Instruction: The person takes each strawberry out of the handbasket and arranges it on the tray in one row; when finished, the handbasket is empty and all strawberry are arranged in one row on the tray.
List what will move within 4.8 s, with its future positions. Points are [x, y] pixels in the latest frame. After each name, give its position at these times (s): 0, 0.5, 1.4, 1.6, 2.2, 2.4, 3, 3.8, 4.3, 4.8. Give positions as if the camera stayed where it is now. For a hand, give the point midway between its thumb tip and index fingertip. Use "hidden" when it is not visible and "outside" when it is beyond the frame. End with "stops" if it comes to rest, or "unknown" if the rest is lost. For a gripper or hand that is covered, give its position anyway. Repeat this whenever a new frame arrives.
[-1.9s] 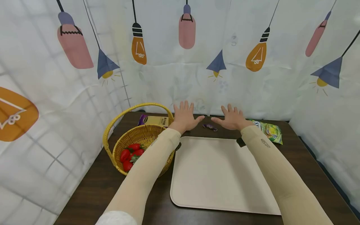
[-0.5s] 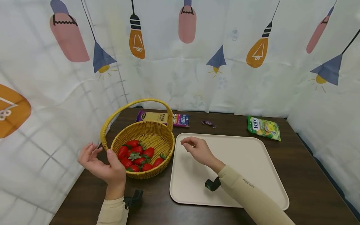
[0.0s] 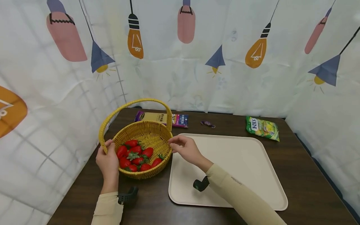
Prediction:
red strawberry: [145, 167] [145, 167] [145, 167] [144, 167] [147, 155] [152, 151] [180, 143] [184, 145] [184, 148] [181, 149]
right hand: [163, 145] [142, 150] [138, 170] [138, 170] [137, 157] [145, 151] [174, 139] [178, 142] [177, 146] [176, 148]

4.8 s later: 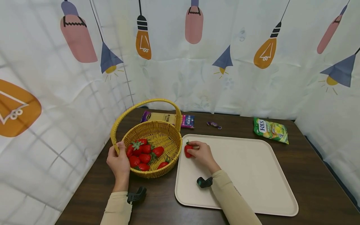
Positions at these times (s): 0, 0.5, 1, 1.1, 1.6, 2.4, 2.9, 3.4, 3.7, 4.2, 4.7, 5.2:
red strawberry: [163, 165] [163, 165] [163, 165] [163, 165] [163, 165] [163, 165] [159, 167] [156, 166] [153, 161] [155, 149] [166, 145] [185, 139]
right hand: [182, 148] [179, 149] [185, 143] [185, 141] [164, 141] [148, 158] [151, 167] [150, 170] [146, 162] [148, 148] [160, 142] [180, 136]

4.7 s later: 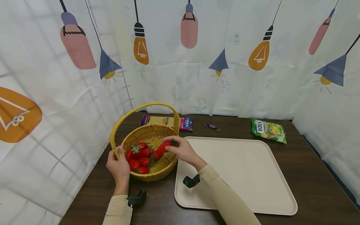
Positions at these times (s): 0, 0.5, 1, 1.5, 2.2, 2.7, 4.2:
red strawberry: [164, 147] [184, 141] [195, 141] [198, 143] [199, 149] [198, 151] [193, 153]
right hand: [158, 145] [179, 138] [191, 140] [195, 140] [193, 146] [192, 148] [188, 151]

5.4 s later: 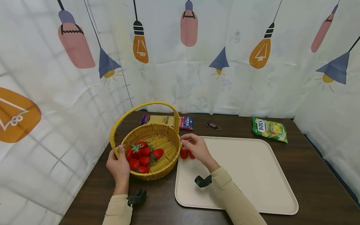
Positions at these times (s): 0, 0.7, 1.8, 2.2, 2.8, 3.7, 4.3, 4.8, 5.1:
red strawberry: [143, 169] [143, 169] [144, 169] [143, 166] [159, 156] [191, 145] [206, 143] [208, 148] [207, 150]
right hand: [176, 141] [138, 152] [137, 172] [136, 167] [150, 150] [185, 141] [202, 139] [203, 144] [202, 146]

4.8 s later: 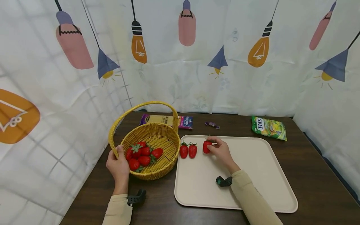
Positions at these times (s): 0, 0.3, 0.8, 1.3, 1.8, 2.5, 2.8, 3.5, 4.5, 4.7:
red strawberry: [207, 147] [206, 149] [204, 150] stops
right hand: [202, 144] [201, 146] [199, 148] [198, 150] [197, 149] [205, 141] [199, 140] [160, 144] [128, 161] [127, 164]

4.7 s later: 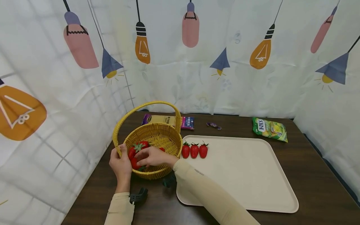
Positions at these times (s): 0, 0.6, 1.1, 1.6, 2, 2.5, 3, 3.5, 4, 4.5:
red strawberry: [135, 164] [136, 165] [138, 167] [145, 163] [155, 154] [173, 146] [193, 146] [206, 144] [215, 147] [217, 149]
right hand: [129, 163] [129, 167] [131, 170] [139, 165] [149, 156] [169, 144] [186, 144] [201, 139] [211, 143] [212, 145]

